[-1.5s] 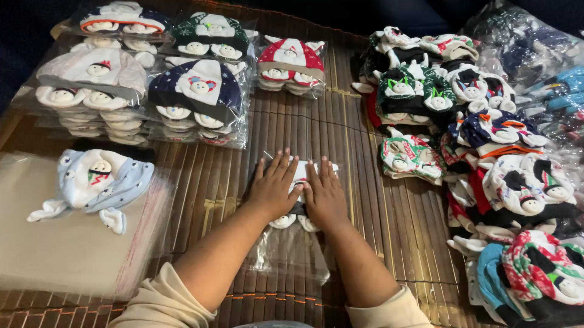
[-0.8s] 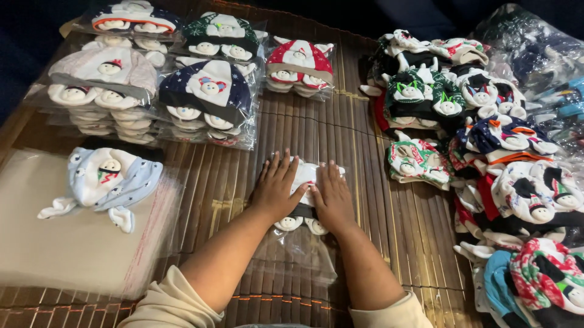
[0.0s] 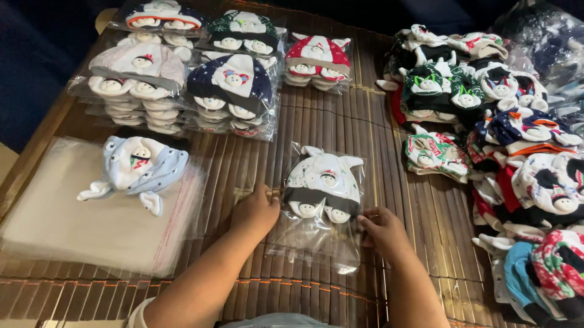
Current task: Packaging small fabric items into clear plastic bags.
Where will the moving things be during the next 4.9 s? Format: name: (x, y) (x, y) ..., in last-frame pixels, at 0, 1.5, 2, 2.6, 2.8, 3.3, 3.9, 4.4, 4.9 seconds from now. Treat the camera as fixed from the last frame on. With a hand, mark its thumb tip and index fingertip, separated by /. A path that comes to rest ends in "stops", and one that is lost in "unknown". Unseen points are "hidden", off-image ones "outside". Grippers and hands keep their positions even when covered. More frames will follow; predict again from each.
clear bag with white baby hat and booties: (321, 200) (323, 186) (332, 189) (326, 184) (324, 187) (323, 187) (325, 192) stops
left hand: (276, 198)/(268, 193) (274, 203)/(279, 204) (283, 202)/(284, 201) (281, 206)/(277, 206) (277, 216)/(274, 212) (280, 195)/(275, 197) (279, 197)/(274, 199) (284, 188)/(281, 189) (285, 173)/(282, 177)
right hand: (359, 218)/(364, 214) (372, 224)/(370, 222) (379, 226)/(380, 224) (363, 230)/(365, 227) (362, 231)/(363, 229) (363, 215)/(366, 218) (364, 217)/(371, 221) (364, 201)/(369, 204) (364, 186)/(369, 191)

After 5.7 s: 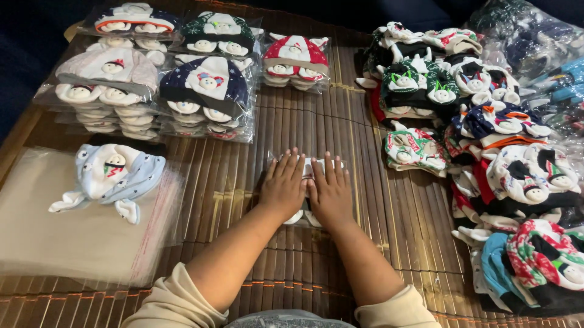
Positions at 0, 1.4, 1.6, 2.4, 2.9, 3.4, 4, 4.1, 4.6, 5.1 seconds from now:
left hand: (303, 182)/(302, 155) (304, 182)/(301, 157) (303, 182)/(301, 158) (304, 183)/(291, 152) (304, 182)/(288, 150) (290, 171)/(283, 150) (302, 183)/(304, 158) (302, 183)/(303, 159) (303, 184)/(297, 155) (273, 170)/(279, 157)
right hand: (311, 182)/(314, 160) (308, 180)/(308, 159) (309, 180)/(310, 160) (309, 180)/(316, 160) (308, 179)/(318, 159) (325, 170)/(329, 155) (307, 180)/(308, 159) (307, 180)/(309, 159) (309, 178)/(321, 159) (319, 186)/(333, 156)

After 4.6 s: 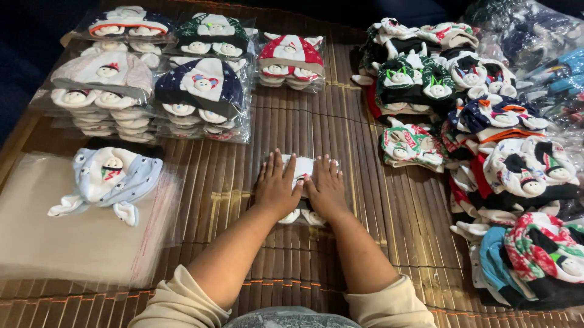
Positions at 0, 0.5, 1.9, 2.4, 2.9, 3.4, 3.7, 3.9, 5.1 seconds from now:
clear bag with white baby hat and booties: (300, 190) (298, 190) (303, 204) (304, 184) (323, 189) (342, 134) (313, 68) (302, 47) (286, 50)
left hand: (301, 183)/(294, 155) (270, 171)/(276, 158) (275, 206)/(278, 201) (268, 197)/(272, 181) (285, 196)/(287, 177) (270, 176)/(271, 155) (282, 177)/(271, 155) (280, 178)/(269, 154) (275, 177)/(263, 151)
right hand: (306, 178)/(318, 158) (316, 185)/(330, 155) (300, 250)/(293, 212) (354, 205)/(353, 201) (353, 211)/(353, 195) (366, 144)/(378, 130) (336, 77)/(347, 63) (323, 49)/(333, 39) (308, 54)/(317, 42)

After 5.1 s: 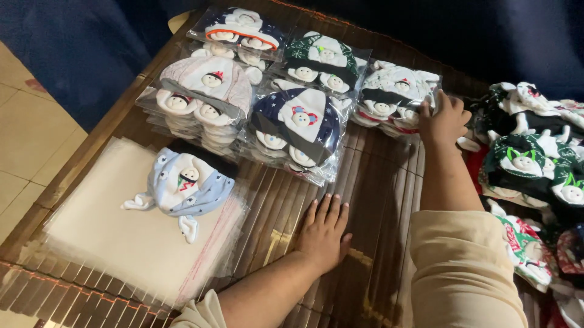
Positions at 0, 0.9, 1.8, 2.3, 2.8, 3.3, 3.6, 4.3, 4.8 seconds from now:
clear bag with white baby hat and booties: (398, 91) (410, 99) stops
red, green and white baby hat: (518, 246) (518, 246) (449, 238) (388, 260) (392, 266) stops
red and green baby bootie: (497, 239) (497, 239) (434, 231) (366, 257) (372, 268) (333, 218) (326, 234) (332, 241) (334, 248)
red and green baby bootie: (532, 255) (532, 255) (462, 250) (405, 279) (411, 290) (450, 291) (468, 306) (470, 309) outside
left hand: (349, 236)/(344, 203) (349, 235)/(346, 204) (350, 235)/(347, 207) (346, 235)/(354, 215) (367, 287)/(383, 260) (321, 222)/(321, 202) (315, 249)/(331, 236) (339, 269)/(339, 245) (353, 289)/(353, 258)
right hand: (424, 104)/(439, 92) (506, 287)/(520, 254) (433, 257)/(446, 248) (368, 279)/(372, 267) (368, 293)/(387, 266) (453, 295)/(455, 277) (448, 312)/(449, 288) (431, 314)/(427, 272) (392, 300)/(396, 287)

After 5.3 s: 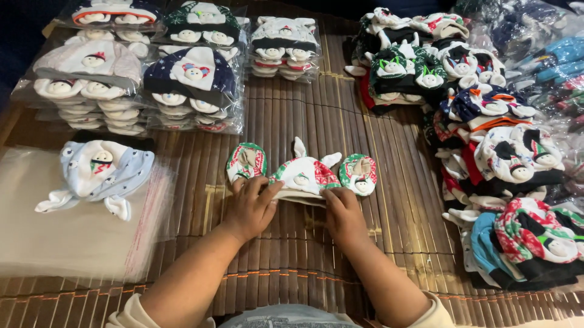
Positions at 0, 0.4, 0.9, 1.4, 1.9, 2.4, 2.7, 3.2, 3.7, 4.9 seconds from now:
red, green and white baby hat: (305, 179) (303, 186) (318, 164) (308, 156) (303, 179) (302, 180) (302, 180) (302, 180) (306, 180) (307, 175)
red and green baby bootie: (358, 174) (358, 174) (358, 174) (358, 174) (358, 174) (358, 174) (358, 174) (358, 175) (365, 184) (315, 196)
left hand: (276, 200)/(285, 182) (275, 195)/(279, 175) (274, 159)/(283, 144) (282, 162)/(290, 153) (277, 200)/(296, 182) (286, 206)/(304, 182) (290, 204)/(305, 186) (293, 200)/(306, 186) (297, 200)/(299, 195) (304, 183)/(310, 171)
right hand: (327, 203)/(321, 190) (320, 208)/(319, 192) (363, 171)/(351, 160) (341, 180)/(328, 158) (322, 212)/(309, 187) (316, 222)/(304, 189) (330, 219)/(315, 186) (354, 213)/(349, 182) (386, 195)/(382, 183) (323, 213)/(320, 193)

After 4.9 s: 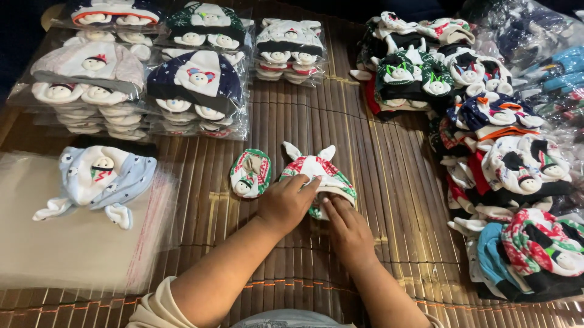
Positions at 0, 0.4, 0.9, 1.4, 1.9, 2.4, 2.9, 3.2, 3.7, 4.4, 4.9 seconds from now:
red, green and white baby hat: (317, 182) (316, 181) (312, 188) (312, 188) (312, 188) (312, 188) (312, 188) (312, 188) (311, 193) (314, 186) (314, 182)
red and green baby bootie: (250, 173) (250, 173) (250, 173) (250, 173) (250, 173) (250, 173) (249, 169) (250, 164) (313, 166) (339, 193) (304, 204)
red and green baby bootie: (327, 206) (328, 209) (330, 216) (328, 222) stops
left hand: (312, 189)/(318, 177) (311, 194)/(321, 186) (310, 205)/(323, 187) (296, 208)/(318, 189) (291, 214)/(301, 175) (292, 214)/(297, 177) (289, 200)/(291, 178) (290, 207)/(284, 191) (297, 213)/(302, 196) (298, 204)/(297, 199) (281, 196)/(289, 182)
right hand: (330, 220)/(327, 200) (330, 217)/(328, 209) (333, 230)/(332, 215) (315, 206)/(316, 178) (313, 208)/(316, 180) (311, 194)/(318, 165) (245, 204)/(244, 168) (246, 188)/(244, 164) (337, 170)/(333, 156) (337, 212)/(342, 197) (303, 222)/(292, 208)

